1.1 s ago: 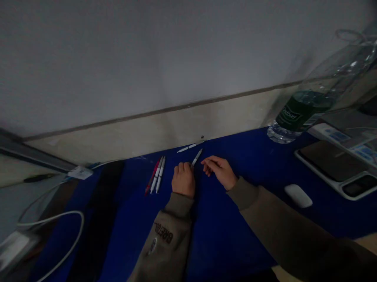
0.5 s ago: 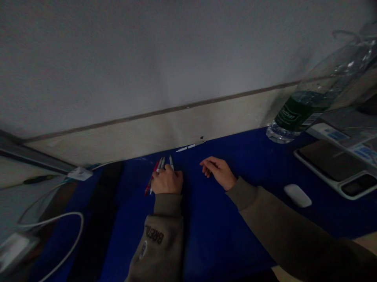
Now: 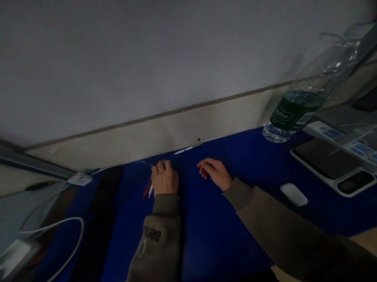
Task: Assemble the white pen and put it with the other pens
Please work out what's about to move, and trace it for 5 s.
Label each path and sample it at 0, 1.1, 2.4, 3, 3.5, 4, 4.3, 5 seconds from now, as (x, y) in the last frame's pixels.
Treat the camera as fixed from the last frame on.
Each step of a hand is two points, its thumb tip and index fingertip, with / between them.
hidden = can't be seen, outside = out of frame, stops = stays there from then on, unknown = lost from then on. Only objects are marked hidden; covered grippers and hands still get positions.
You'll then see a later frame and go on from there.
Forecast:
white pen body: (187, 149) hidden (192, 170) (190, 173) (192, 173) (188, 175) (184, 176) (181, 179)
gray pen grip section: (197, 145) hidden (200, 165) (201, 170) (200, 168) (200, 167) (199, 167) (208, 156)
left hand: (172, 170)/(171, 164) (193, 171)/(195, 167) (197, 172)/(196, 168) (200, 173)/(198, 173) (200, 173)/(198, 171) (199, 172)/(197, 171) (199, 171)/(191, 176) (196, 168)/(189, 177)
right hand: (201, 163)/(198, 167) (199, 170)/(196, 166) (200, 168)/(197, 163) (201, 166)/(198, 161) (202, 165)/(198, 163) (201, 166)/(197, 164) (203, 163)/(200, 160) (209, 157)/(207, 157)

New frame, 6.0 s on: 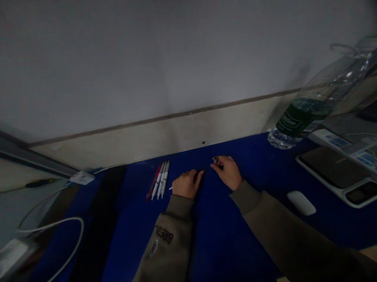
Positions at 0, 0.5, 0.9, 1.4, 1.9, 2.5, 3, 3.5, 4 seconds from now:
left hand: (202, 173)/(196, 178) (203, 173)/(197, 178) (207, 178)/(204, 179) (198, 171)/(196, 179) (196, 170)/(194, 179) (194, 170)/(192, 177) stops
right hand: (212, 165)/(213, 164) (218, 159)/(218, 155) (205, 173)/(202, 173) (209, 168)/(204, 166) (210, 167)/(205, 168) (210, 167)/(205, 166) stops

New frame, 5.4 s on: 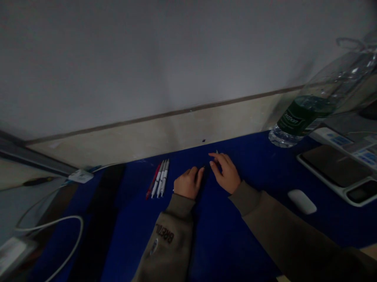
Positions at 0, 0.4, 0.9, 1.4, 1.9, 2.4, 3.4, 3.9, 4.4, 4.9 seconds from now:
white pen body: (188, 179) (189, 179) (189, 179) (189, 180) (190, 179) (191, 179) (196, 176) (199, 175) (202, 174) (204, 174)
gray pen grip section: (217, 154) (214, 159) (212, 165) (213, 164) (210, 167) (210, 167) (206, 172) (205, 172) (208, 171) (211, 170)
left hand: (203, 171)/(198, 176) (203, 171)/(198, 176) (203, 170)/(198, 176) (204, 171)/(199, 177) (205, 172)/(199, 177) (204, 172)/(200, 177) (207, 175)/(202, 172) (208, 175)/(205, 169) (208, 176)/(208, 171) (208, 175)/(207, 172)
right hand: (213, 164)/(208, 155) (215, 164)/(209, 161) (213, 166)/(207, 164) (218, 155)/(220, 156) (211, 160)/(209, 163) (215, 157)/(211, 161) (205, 170)/(203, 167) (207, 167)/(210, 174) (208, 166)/(214, 176) (211, 164)/(210, 161)

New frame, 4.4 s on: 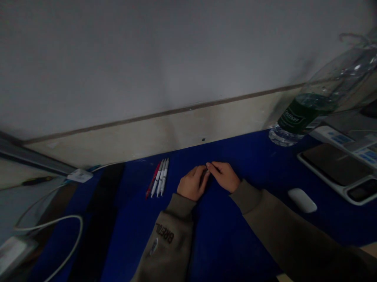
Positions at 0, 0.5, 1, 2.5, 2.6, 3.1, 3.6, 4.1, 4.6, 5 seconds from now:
white pen body: (201, 173) (204, 173) (205, 173) (193, 167) (194, 167) (213, 161) (215, 165) (222, 173) stops
gray pen grip section: (208, 170) (211, 169) (212, 170) (188, 160) (188, 160) (206, 170) (209, 174) (218, 183) (219, 184) (220, 186)
left hand: (208, 175)/(208, 170) (207, 174)/(206, 171) (210, 175)/(208, 171) (196, 168)/(191, 160) (196, 167)/(191, 161) (208, 171)/(206, 173) (212, 174)/(210, 178) (208, 173)/(204, 181) (207, 173)/(205, 176) (208, 174)/(206, 176)
right hand: (207, 165)/(214, 175) (211, 163)/(210, 160) (209, 164)/(207, 161) (201, 180)/(197, 160) (202, 178)/(198, 160) (220, 151)/(215, 155) (221, 151)/(219, 158) (227, 152)/(231, 163) stops

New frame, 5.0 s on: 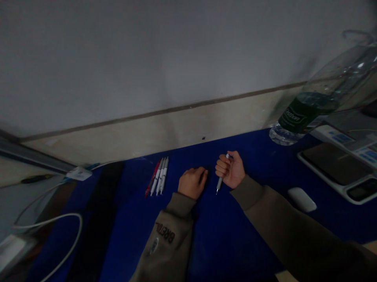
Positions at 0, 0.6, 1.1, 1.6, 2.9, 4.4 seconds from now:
gray pen grip section: (219, 185) (219, 184) (218, 186) (218, 187) (218, 187) (213, 178)
left hand: (207, 172)/(205, 174) (207, 173)/(205, 174) (208, 173)/(205, 175) (208, 173)/(205, 175) (208, 173)/(206, 175) (216, 178)/(209, 178)
right hand: (227, 152)/(231, 163) (227, 152)/(231, 164) (226, 153)/(230, 164) (225, 153)/(229, 164) (226, 153)/(230, 165) (225, 149)/(222, 159)

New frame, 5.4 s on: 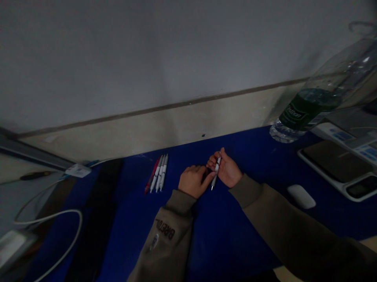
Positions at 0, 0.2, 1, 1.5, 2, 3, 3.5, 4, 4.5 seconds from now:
white pen body: (216, 170) (216, 169) (193, 164) (191, 166) (176, 161) (180, 172) (176, 172) (169, 177) (167, 176)
gray pen grip section: (213, 183) (212, 178) (181, 167) (183, 161) (173, 152) (189, 159) (186, 160) (180, 161) (173, 161)
left hand: (215, 175)/(207, 176) (217, 180)/(208, 181) (188, 160)/(189, 166) (199, 164)/(199, 168) (176, 161)/(177, 155) (192, 161)/(188, 160) (188, 162)/(188, 156) (179, 166)/(183, 154) (178, 162)/(169, 155)
right hand: (223, 147)/(220, 158) (224, 145)/(221, 157) (209, 158)/(209, 162) (198, 175)/(198, 178) (202, 166)/(198, 174) stops

